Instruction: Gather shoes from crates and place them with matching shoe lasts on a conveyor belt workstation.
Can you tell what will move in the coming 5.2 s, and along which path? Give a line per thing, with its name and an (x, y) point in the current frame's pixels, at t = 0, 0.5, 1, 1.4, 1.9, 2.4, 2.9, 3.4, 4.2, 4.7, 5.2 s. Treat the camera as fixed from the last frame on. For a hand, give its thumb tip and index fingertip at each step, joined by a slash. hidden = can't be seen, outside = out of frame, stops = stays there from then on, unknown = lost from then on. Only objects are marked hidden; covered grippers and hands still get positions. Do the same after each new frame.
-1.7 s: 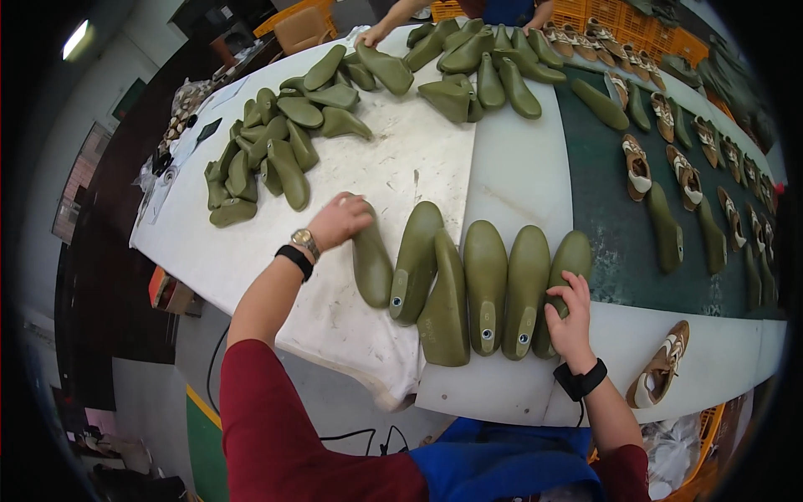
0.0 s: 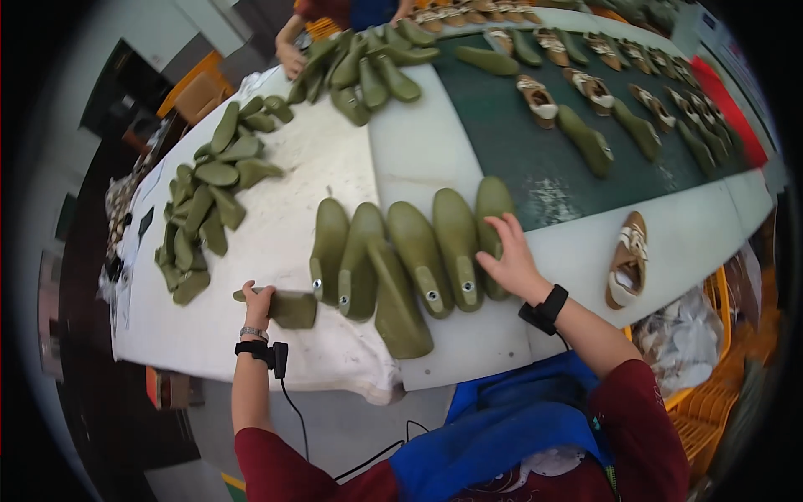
green shoe last: (284, 307) (316, 296) (305, 260) (311, 264) (318, 314) stops
green shoe last: (494, 226) (518, 212) (508, 159) (594, 142) stops
brown and white sneaker: (627, 259) (627, 259) (627, 259) (630, 257) (582, 204) (477, 135) (554, 105) stops
brown and white sneaker: hidden hidden hidden hidden hidden hidden hidden hidden hidden (685, 448) (723, 451)
left hand: (272, 287)/(255, 281) (311, 272)/(295, 249) (332, 305)/(301, 272) (335, 304)/(306, 277) (375, 348)/(347, 331) (378, 364)/(355, 347) (447, 288)/(457, 267) (488, 283)/(504, 266) (655, 355)/(661, 338) (693, 385)/(700, 379) (700, 445)/(724, 445)
right hand: (484, 255)/(490, 220) (543, 209)/(536, 216) (525, 187)/(534, 163) (611, 296)/(619, 285) (600, 257)/(606, 239) (495, 161)/(488, 137) (619, 347)/(616, 337) (568, 458)/(570, 459) (664, 458)/(680, 451) (679, 452)/(679, 453) (704, 476)/(711, 465)

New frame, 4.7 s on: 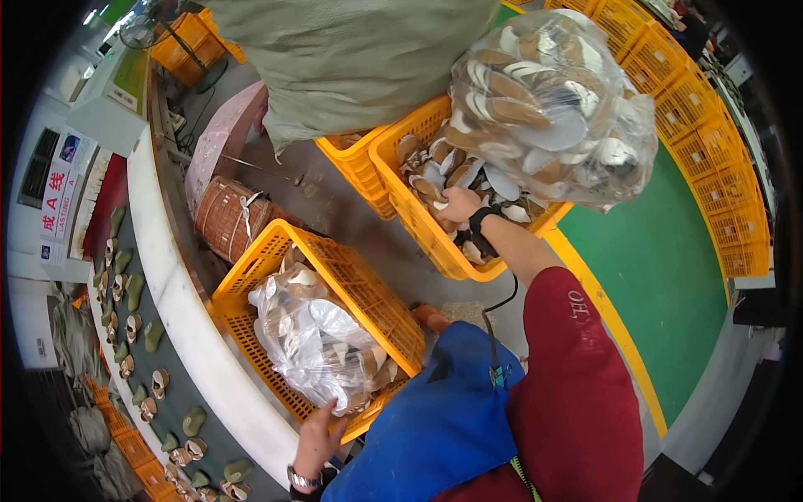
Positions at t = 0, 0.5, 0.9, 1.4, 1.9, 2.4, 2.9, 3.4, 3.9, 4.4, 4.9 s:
brown and white sneaker: hidden hidden hidden (464, 166) (353, 317) (286, 471) (287, 473) outside outside outside outside
brown and white sneaker: hidden hidden hidden hidden hidden (301, 491) (300, 501) (301, 500) (302, 497) outside outside
brown and white sneaker: (433, 198) (401, 306) (311, 362) (300, 377) (284, 457) outside outside stops
brown and white sneaker: hidden (427, 379) (253, 327) (255, 341) (302, 472) outside outside stops
left hand: (345, 422)/(334, 400) (407, 360)/(391, 304) (317, 389)/(286, 366) (307, 403)/(288, 390) (286, 461)/(276, 443) outside outside outside outside outside outside
right hand: (442, 214)/(444, 201) (456, 344)/(435, 323) (455, 161)/(479, 164) (461, 175)/(470, 172) (379, 345)/(365, 313) (332, 477)/(290, 472) (314, 465)/(303, 451) (219, 493)/(230, 495) (343, 488)/(304, 475) outside/(274, 493) outside

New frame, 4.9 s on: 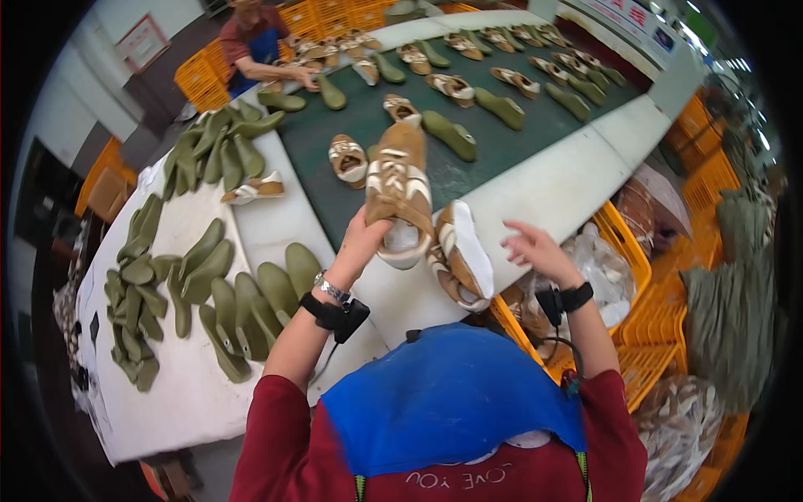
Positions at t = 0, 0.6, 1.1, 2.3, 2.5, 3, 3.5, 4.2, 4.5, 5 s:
brown and white sneaker: (399, 191) (221, 189) (221, 189) (221, 189) (221, 189) (221, 189) (221, 189) hidden hidden hidden
brown and white sneaker: (467, 251) (460, 248) (422, 205) (290, 152) (290, 152) (290, 152) (290, 152) hidden hidden hidden
brown and white sneaker: (447, 276) (447, 276) (447, 276) (438, 268) (425, 270) (382, 210) (398, 197) hidden hidden hidden
left hand: (391, 225)/(393, 209) (405, 254)/(416, 225) (417, 208)/(420, 199) (403, 245)/(398, 224) (444, 280)/(431, 248) (384, 231)/(374, 205) (382, 233)/(368, 204) (438, 265)/(440, 252) (473, 303)/(483, 292) (505, 344)/(520, 339)
right hand: (514, 246)/(507, 226) (471, 266)/(484, 241) (479, 228)/(471, 210) (465, 288)/(468, 257) (461, 272)/(461, 255) (423, 231)/(418, 206) (424, 225)/(410, 206) (502, 278)/(500, 264) (542, 343)/(541, 337) (529, 480)/(525, 477)

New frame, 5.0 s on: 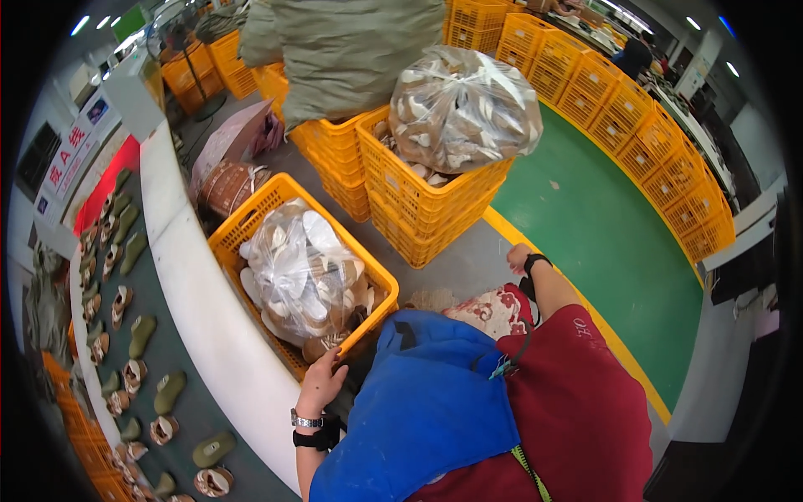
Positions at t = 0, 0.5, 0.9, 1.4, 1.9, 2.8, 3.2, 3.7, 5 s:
clear plastic bag of shoes: (464, 109) (464, 109) (472, 111) (439, 125) (451, 119) (465, 108) stops
brown and white sneaker: hidden hidden hidden (469, 80) (469, 80) (469, 80) (453, 94) (485, 79) (432, 21)
brown and white sneaker: hidden hidden hidden (463, 85) (463, 85) (463, 85) (439, 108) (468, 86) (437, 71)
brown and white sneaker: hidden hidden hidden (507, 85) (502, 88) (505, 51) (447, 84) (448, 81) hidden
left hand: (343, 367)/(338, 349) (413, 163)/(414, 146) (442, 92)/(447, 85) (402, 92)/(411, 88) (424, 103)/(431, 97) (464, 87)/(467, 63) (432, 116)/(414, 105) (432, 110)/(417, 101) (451, 89)/(433, 80)
right hand: (508, 257)/(506, 261) (554, 146)/(556, 147) (530, 126)/(521, 134) (487, 186)/(480, 197) (479, 129)/(475, 100) (477, 76)/(472, 65) (449, 107)/(459, 101) (477, 88)/(478, 91) (457, 36)/(437, 40)

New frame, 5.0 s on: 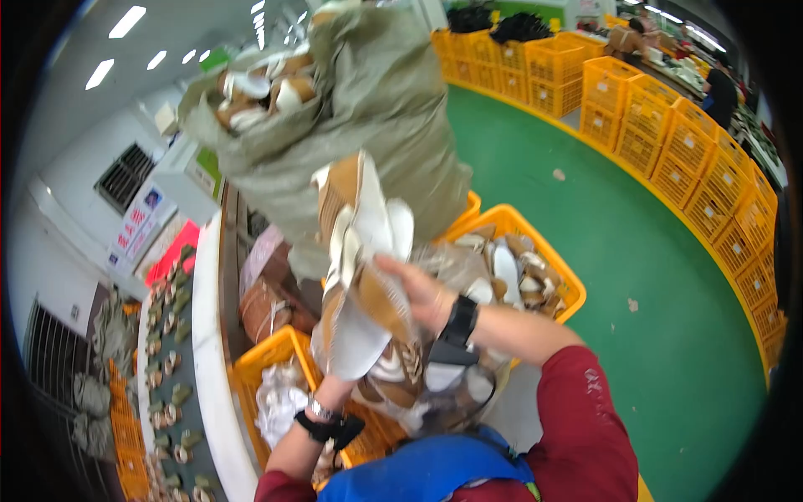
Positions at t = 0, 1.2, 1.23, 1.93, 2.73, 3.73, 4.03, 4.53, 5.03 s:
brown and white sneaker: hidden hidden hidden (585, 237) (256, 403) (202, 497) outside hidden hidden
brown and white sneaker: hidden (516, 241) (517, 243) (547, 194) (170, 426) outside stops
brown and white sneaker: (358, 213) (355, 342) (355, 342) (345, 346) outside outside outside outside outside
brown and white sneaker: (358, 314) (304, 348) (299, 346) (279, 346) outside outside stops
brown and white sneaker: hidden (371, 368) (369, 370) (364, 370) outside outside outside stops
left hand: (375, 342)/(364, 316) (339, 362)/(333, 348) (337, 366)/(331, 351) (325, 361)/(335, 363) outside outside outside outside outside
right hand: (377, 257)/(352, 265) (517, 259)/(527, 244) (522, 260)/(534, 244) (598, 223)/(606, 215) (233, 371)/(235, 366) (208, 469)/(210, 459) outside outside outside

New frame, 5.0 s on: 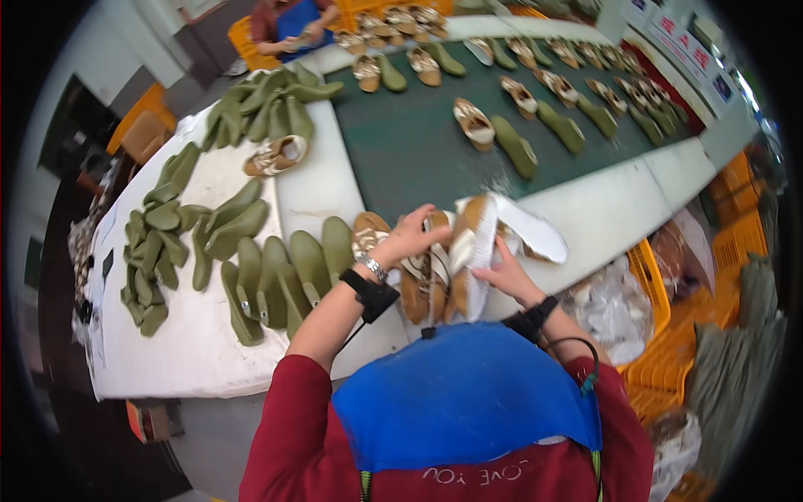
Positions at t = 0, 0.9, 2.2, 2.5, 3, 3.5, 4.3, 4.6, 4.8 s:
brown and white sneaker: (527, 230) (527, 230) (442, 210) (437, 188) (428, 186) (423, 191) (435, 194) (418, 205) (407, 164)
brown and white sneaker: (473, 251) (412, 227) (265, 157) stops
left hand: (448, 231)/(432, 209) (385, 204)/(404, 201) (405, 221)/(414, 212) (430, 225)/(430, 206) (412, 217)/(396, 182) (403, 206)/(397, 190) (410, 229)/(426, 223) (399, 212)/(408, 197) (399, 197)/(394, 168)
right hand: (475, 270)/(487, 237) (462, 260)/(452, 229) (518, 194)/(511, 180) (452, 205)/(458, 170) (450, 192)/(449, 175) (450, 207)/(428, 194) (483, 200)/(491, 179) (439, 239)/(435, 219) (434, 205)/(435, 192)

